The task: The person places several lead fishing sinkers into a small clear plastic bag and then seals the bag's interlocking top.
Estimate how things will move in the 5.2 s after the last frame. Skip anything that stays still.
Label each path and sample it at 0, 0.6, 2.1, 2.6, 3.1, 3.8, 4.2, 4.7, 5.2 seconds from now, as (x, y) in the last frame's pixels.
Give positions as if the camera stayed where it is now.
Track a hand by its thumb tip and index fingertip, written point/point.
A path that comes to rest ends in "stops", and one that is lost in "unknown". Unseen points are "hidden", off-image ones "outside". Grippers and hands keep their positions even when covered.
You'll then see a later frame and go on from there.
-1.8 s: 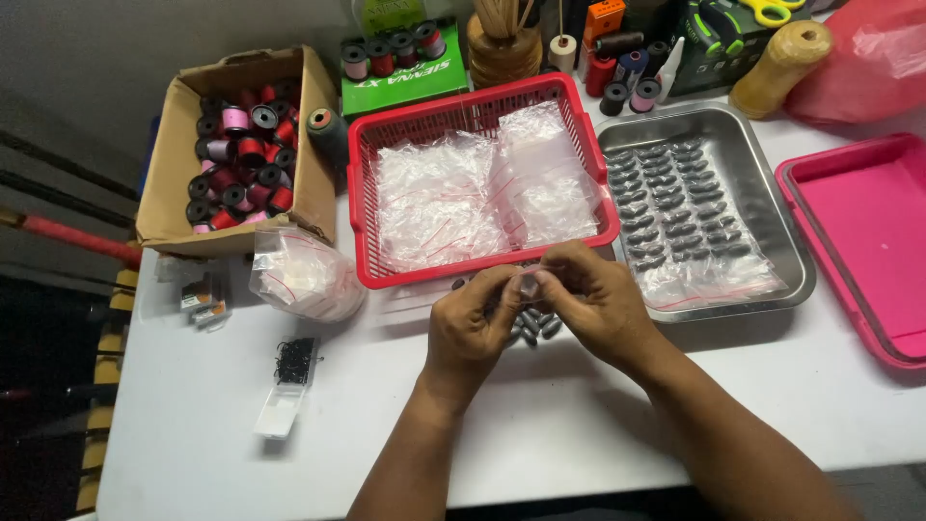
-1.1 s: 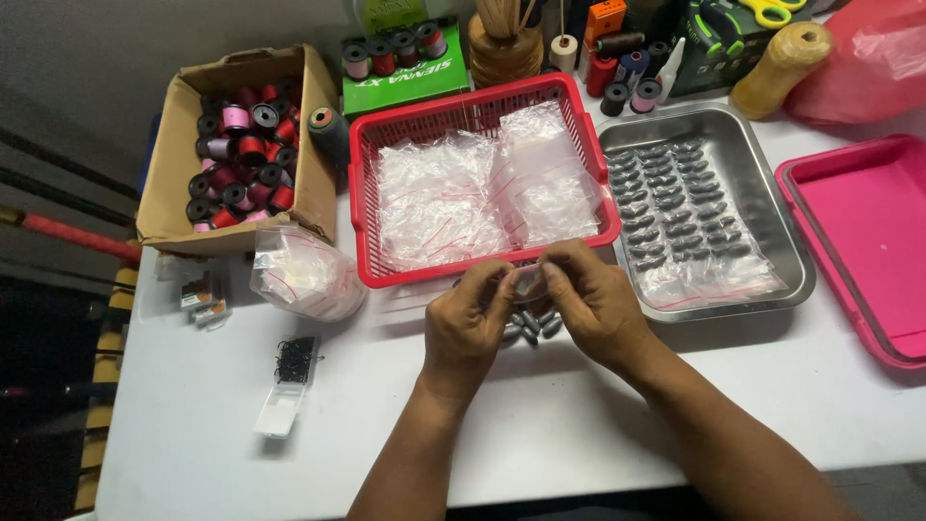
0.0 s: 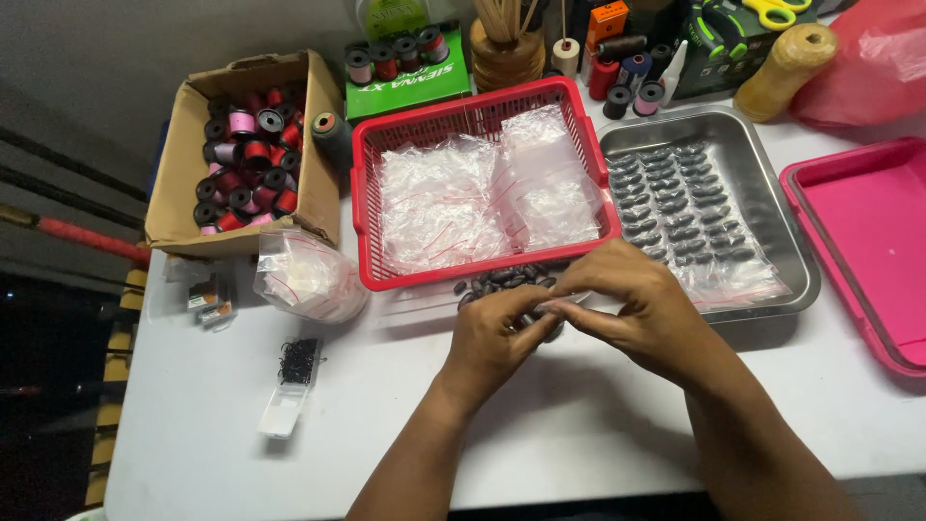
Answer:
small clear zip bag filled with sinkers: (547, 310) (572, 321) (682, 270) (666, 290) (660, 292) (666, 289) (657, 291) (665, 289) (656, 291)
left hand: (568, 310)/(561, 299) (591, 344)/(575, 314) (650, 403)/(630, 401) stops
right hand: (551, 307)/(546, 298) (583, 329)/(588, 322) (677, 261)/(696, 269) (682, 295)/(680, 296) (682, 307)/(694, 315) (687, 279)/(689, 285) (677, 307)/(679, 315) (686, 271)/(690, 280) (641, 293)/(689, 311)

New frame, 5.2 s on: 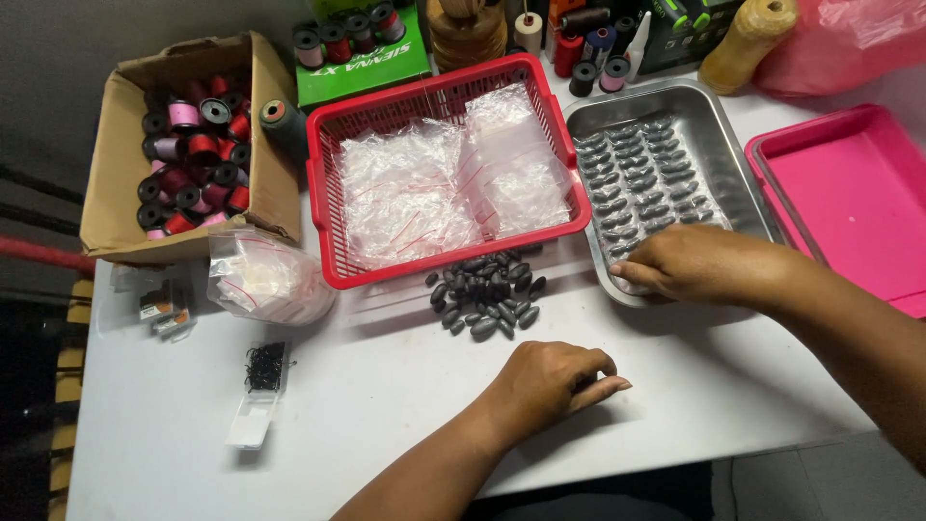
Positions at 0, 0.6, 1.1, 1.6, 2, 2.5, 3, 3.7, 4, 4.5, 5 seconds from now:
small clear zip bag: hidden hidden hidden hidden hidden hidden hidden hidden hidden (415, 157) (401, 137)
left hand: (624, 384)/(605, 378) (603, 367)/(612, 344) (604, 385)/(614, 372) (602, 392)/(617, 372) (606, 387)/(616, 366) (599, 386)/(603, 366) (576, 346)/(558, 367) (571, 349)/(565, 352) (502, 264)/(506, 253) (423, 181)/(425, 180) (407, 139)/(400, 126)
right hand: (613, 273)/(662, 289) (535, 351)/(550, 345) (559, 342)/(560, 356) (560, 335)/(588, 347) (551, 339)/(583, 353) (541, 358)/(576, 363) (537, 341)/(562, 361) (541, 351)/(555, 364) (532, 366)/(559, 368) (516, 369)/(547, 371) (519, 361)/(550, 370)

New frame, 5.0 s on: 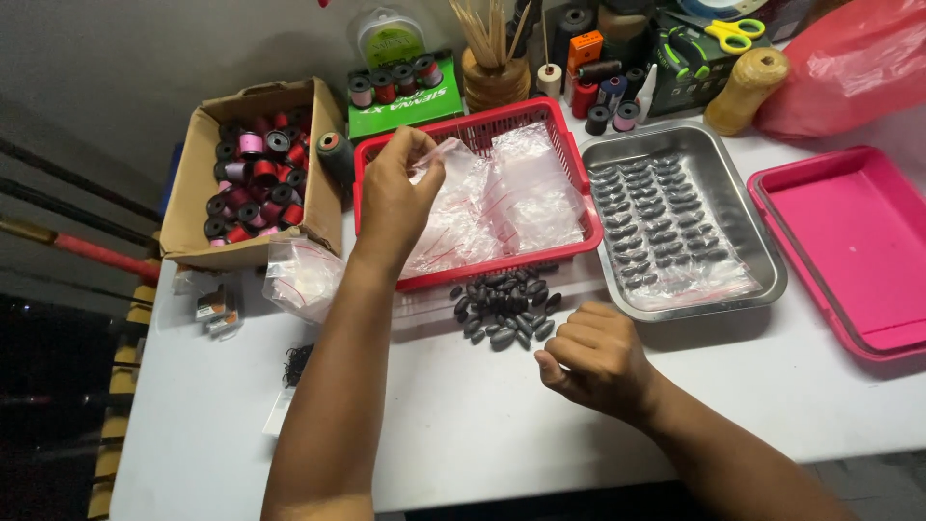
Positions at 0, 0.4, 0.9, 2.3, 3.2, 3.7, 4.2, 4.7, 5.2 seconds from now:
small clear zip bag: (437, 164) (530, 257) (566, 278) (603, 313) (605, 255) (595, 252) (599, 267) (598, 260) (603, 242)
left hand: (442, 165)/(436, 155) (531, 253)/(533, 244) (552, 299)/(554, 287) (617, 340)/(591, 303) (511, 294)/(523, 260) (504, 287)/(514, 256) (502, 289)/(512, 257) (505, 285)/(514, 258) (505, 282)/(516, 259)
right hand: (533, 353)/(561, 367) (598, 265)/(585, 262) (593, 269)/(585, 260) (601, 251)/(624, 299) (630, 262)/(571, 271) (604, 275)/(582, 256) (625, 258)/(584, 284) (600, 274)/(584, 260) (598, 281)/(579, 258)

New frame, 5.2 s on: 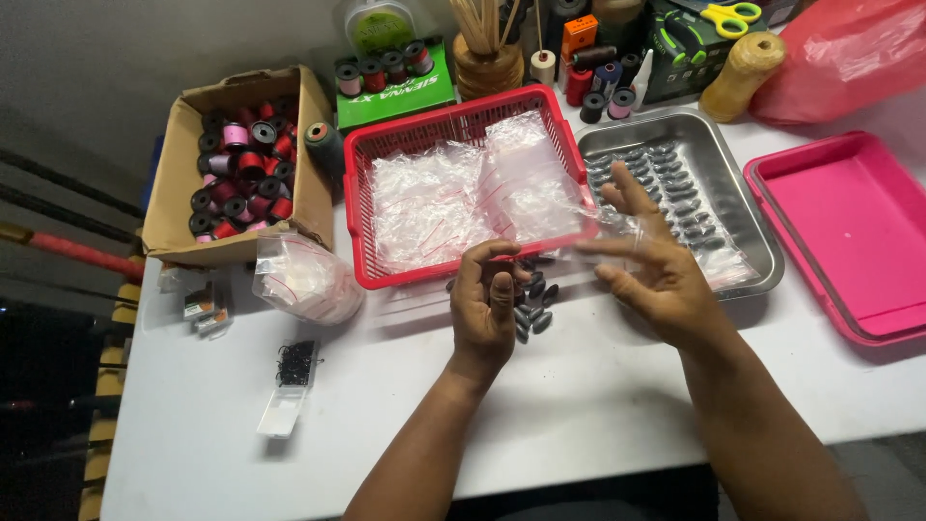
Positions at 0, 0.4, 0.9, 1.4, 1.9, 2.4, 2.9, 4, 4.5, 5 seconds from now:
small clear zip bag: (603, 232) (611, 258) (598, 251) (613, 244) (606, 235) (601, 243) (543, 299) (458, 253) (446, 264) (453, 270)
left hand: (504, 275)/(514, 251) (503, 275)/(513, 251) (502, 274)/(512, 250) (500, 274)/(510, 250) (503, 274)/(510, 250) (504, 283)/(505, 249) (578, 314)/(551, 254) (438, 251)/(462, 225) (407, 232)/(451, 218) (404, 232)/(467, 217)
right hand: (599, 272)/(579, 248) (639, 241)/(582, 274) (623, 244)/(583, 256) (622, 247)/(588, 263) (608, 253)/(591, 248) (607, 249)/(578, 255) (585, 282)/(519, 301) (654, 280)/(589, 231) (535, 295)/(527, 285) (524, 309)/(531, 306)

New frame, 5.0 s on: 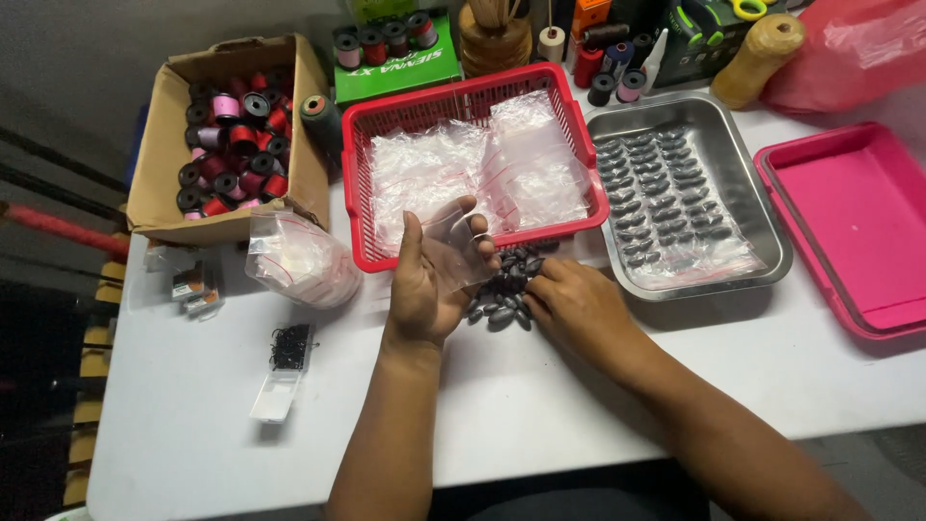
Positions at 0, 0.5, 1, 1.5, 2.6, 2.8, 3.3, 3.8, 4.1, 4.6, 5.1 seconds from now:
small clear zip bag: (456, 253) (464, 254) (465, 253) (512, 273) (538, 287) (544, 288) (553, 297) (548, 291) (537, 277) (522, 279) (524, 278)
gray oval lead sinker: hidden hidden (539, 299) (603, 228) (608, 224) (604, 228) (572, 264) (547, 316) (541, 299) hidden hidden
left hand: (406, 213)/(472, 198) (419, 214)/(480, 201) (422, 213)/(484, 203) (480, 231)/(543, 234) (525, 244)/(579, 257) (527, 243)/(583, 259) (542, 256)/(591, 277) (531, 250)/(584, 267) (507, 244)/(566, 247) (486, 245)/(550, 247) (484, 247)/(549, 246)
right hand: (526, 296)/(534, 292) (530, 297)/(537, 291) (539, 291)/(537, 280) (612, 231)/(609, 214) (617, 227)/(608, 215) (612, 229)/(603, 220) (575, 263)/(572, 257) (574, 257)/(564, 253) (591, 246)/(577, 241) (540, 289)/(542, 294) (521, 290)/(526, 294)

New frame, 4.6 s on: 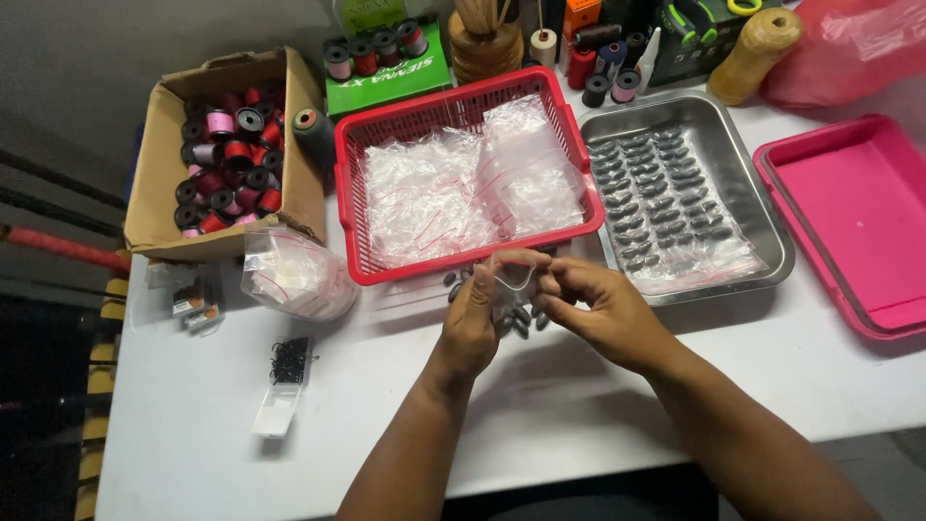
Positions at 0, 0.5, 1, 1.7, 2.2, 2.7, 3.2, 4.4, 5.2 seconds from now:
small clear zip bag: (515, 291) (516, 291) (509, 283) (425, 257) (394, 256) (411, 260) (409, 258) (427, 262) (517, 285)
gray oval lead sinker: hidden hidden hidden hidden hidden (432, 278) (430, 279) (444, 283) (523, 310)
left hand: (477, 259)/(543, 256) (475, 260)/(542, 257) (469, 256)/(536, 248) (372, 232)/(446, 210) (343, 233)/(395, 204) (363, 235)/(424, 209) (360, 237)/(423, 212) (377, 242)/(440, 219) (481, 250)/(546, 252)
right hand: (534, 299)/(536, 305) (513, 303)/(518, 307) (546, 279)/(538, 291) (586, 250)/(565, 261) (507, 304)/(501, 292) (457, 309)/(448, 309) (463, 306)/(463, 317) (477, 291)/(473, 276) (586, 202)/(580, 190)

